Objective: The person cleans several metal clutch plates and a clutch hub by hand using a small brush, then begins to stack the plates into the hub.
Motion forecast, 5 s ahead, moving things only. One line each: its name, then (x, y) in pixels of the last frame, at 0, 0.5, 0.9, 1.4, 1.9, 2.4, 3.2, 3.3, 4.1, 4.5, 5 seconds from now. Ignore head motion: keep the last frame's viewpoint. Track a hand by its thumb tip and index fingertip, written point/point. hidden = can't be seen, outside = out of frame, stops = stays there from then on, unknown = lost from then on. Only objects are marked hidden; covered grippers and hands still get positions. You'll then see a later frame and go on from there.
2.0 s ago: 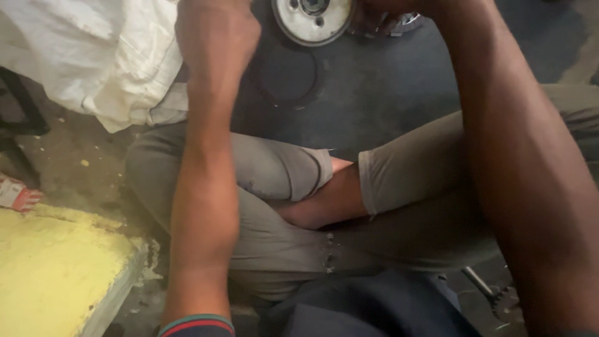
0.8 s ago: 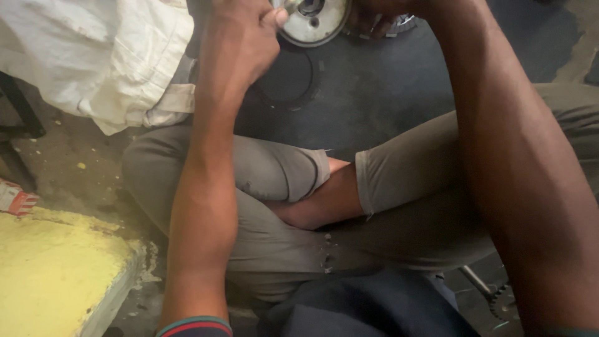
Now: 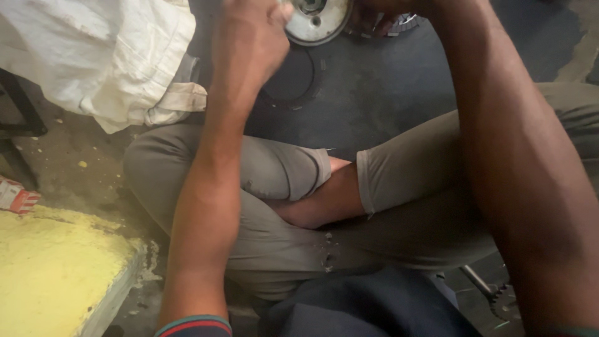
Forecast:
small toothbrush-style cleaning brush: hidden hidden hidden hidden hidden (285, 7) (276, 3) (277, 5) (281, 5) (271, 2) hidden
left hand: (286, 8)/(276, 14) outside (281, 0)/(275, 12) (261, 3)/(260, 24) outside/(259, 2) (273, 11)/(266, 44) (267, 1)/(260, 25) (270, 7)/(259, 38) (266, 17)/(250, 24) (261, 7)/(245, 15) outside/(244, 10)
right hand: (371, 8)/(377, 10) (371, 9)/(377, 11) (370, 10)/(375, 12) (369, 10)/(374, 12) (367, 11)/(371, 14) (365, 12)/(370, 15) (362, 12)/(367, 16) stops

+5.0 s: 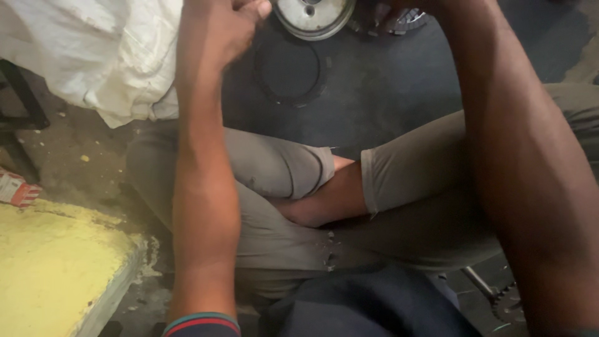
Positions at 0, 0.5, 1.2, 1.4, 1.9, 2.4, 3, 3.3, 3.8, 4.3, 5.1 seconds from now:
small toothbrush-style cleaning brush: hidden hidden hidden hidden (305, 8) outside (299, 2) (300, 4) (300, 7) (301, 4) (307, 5)
left hand: outside/(248, 9) (270, 2)/(260, 25) outside/(249, 3) outside/(252, 11) (298, 21)/(279, 31) (281, 2)/(272, 28) (291, 7)/(279, 30) outside/(265, 4) (293, 17)/(278, 29) (291, 12)/(277, 19) (298, 15)/(282, 26)
right hand: (362, 15)/(365, 18) (360, 15)/(364, 19) (361, 13)/(363, 17) (362, 13)/(364, 17) (360, 9)/(363, 16) (365, 6)/(367, 14) outside/(356, 5) outside/(365, 10) (367, 5)/(366, 7) (368, 10)/(368, 17) (369, 12)/(373, 15)

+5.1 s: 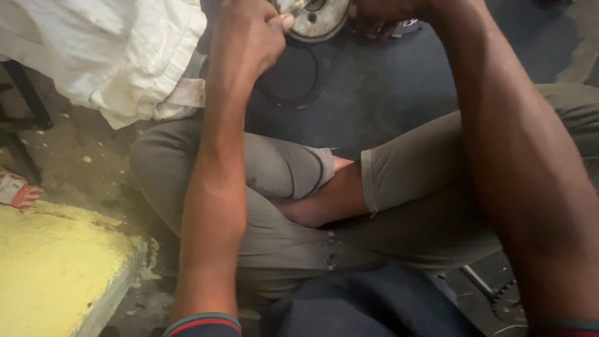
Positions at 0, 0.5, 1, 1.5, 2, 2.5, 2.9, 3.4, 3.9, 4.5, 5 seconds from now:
small toothbrush-style cleaning brush: (301, 7) outside outside (318, 17) (320, 17) (320, 16) (322, 16) outside outside stops
round silver clutch hub with four holes: (313, 7) (311, 4) (322, 16) (319, 22) (323, 23) (324, 22) (327, 20) (323, 23) (325, 22) (325, 29) (324, 31)
left hand: (293, 16)/(277, 27) outside/(259, 7) (284, 10)/(271, 29) (292, 29)/(274, 45) (295, 30)/(277, 47) (297, 27)/(279, 44) (299, 26)/(281, 43) (279, 3)/(272, 15) (268, 3)/(257, 11) stops
right hand: (362, 14)/(365, 16) (356, 17)/(356, 17) (363, 29)/(365, 25) (357, 35)/(364, 33) (361, 37)/(366, 35) (364, 36)/(366, 31) (367, 30)/(369, 27) (365, 32)/(365, 25) (352, 66)/outside (338, 69)/outside (336, 71)/outside

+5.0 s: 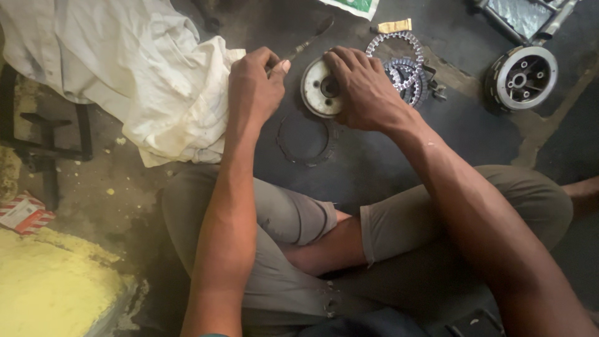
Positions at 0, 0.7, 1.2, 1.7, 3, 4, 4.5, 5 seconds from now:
small toothbrush-style cleaning brush: (303, 46) (302, 46) (311, 75) (320, 85) (299, 64) (304, 69) (316, 77) (320, 80)
left hand: (288, 61)/(278, 66) (286, 62)/(276, 67) (285, 81)/(283, 84) (288, 93)/(290, 93) (278, 81)/(277, 81) (283, 81)/(283, 82) (291, 84)/(282, 84) (297, 91)/(286, 86)
right hand: (335, 120)/(331, 50) (336, 119)/(332, 52) (357, 69)/(358, 70) (357, 72)/(357, 75) (358, 71)/(358, 76) (361, 82)/(359, 81) (361, 84)/(359, 84) (358, 80)/(358, 82)

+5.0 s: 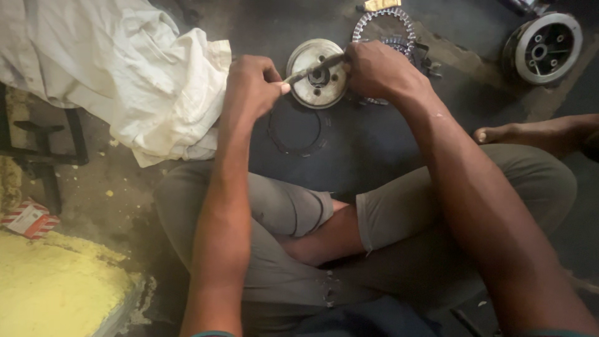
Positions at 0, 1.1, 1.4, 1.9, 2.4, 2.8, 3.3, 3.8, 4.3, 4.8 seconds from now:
small toothbrush-style cleaning brush: (312, 69) (310, 67) (289, 55) (286, 44) (326, 73) (319, 70) (309, 58) (304, 59) stops
round silver clutch hub with four holes: (317, 74) (319, 72) (320, 72) (319, 67) (322, 64) stops
left hand: (288, 83)/(276, 78) (285, 82)/(275, 79) (270, 71)/(259, 72) (274, 67)/(264, 67) (301, 85)/(289, 82) (295, 83)/(282, 81) (289, 82)/(275, 75) (287, 83)/(272, 76) (286, 85)/(270, 79) (286, 81)/(267, 74)
right hand: (351, 67)/(352, 69) (356, 71)/(352, 70) (353, 64)/(356, 72) (339, 117)/(339, 123) (331, 100)/(335, 100) (331, 96)/(338, 101) stops

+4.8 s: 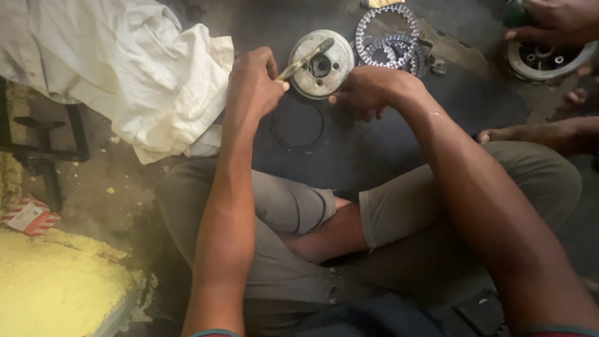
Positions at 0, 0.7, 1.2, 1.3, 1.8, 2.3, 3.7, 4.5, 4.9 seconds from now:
small toothbrush-style cleaning brush: (304, 61) (312, 67) (316, 77) (321, 81) (312, 60) (313, 60) (288, 45) (262, 22) (257, 21)
round silver clutch hub with four holes: (320, 65) (319, 69) (322, 68) (321, 67) (324, 67) (323, 65) (313, 66) (313, 42) (313, 42)
ring-shaped clutch friction plate: (387, 36) (387, 36) (387, 36) (387, 36) (387, 36) (387, 36) (387, 36) (380, 44) (373, 64)
left hand: (288, 83)/(269, 77) (292, 77)/(277, 76) (297, 81)/(282, 79) (298, 84)/(282, 83) (293, 72)/(276, 74) (294, 72)/(280, 73) (274, 58)/(261, 62) (253, 48)/(244, 59) (248, 44)/(238, 57)
right hand: (333, 98)/(341, 100) (331, 101)/(338, 102) (331, 101)/(343, 106) (331, 101)/(344, 105) (331, 100)/(342, 102) (334, 102)/(346, 112) (344, 100)/(356, 111) (378, 58)/(382, 49) outside

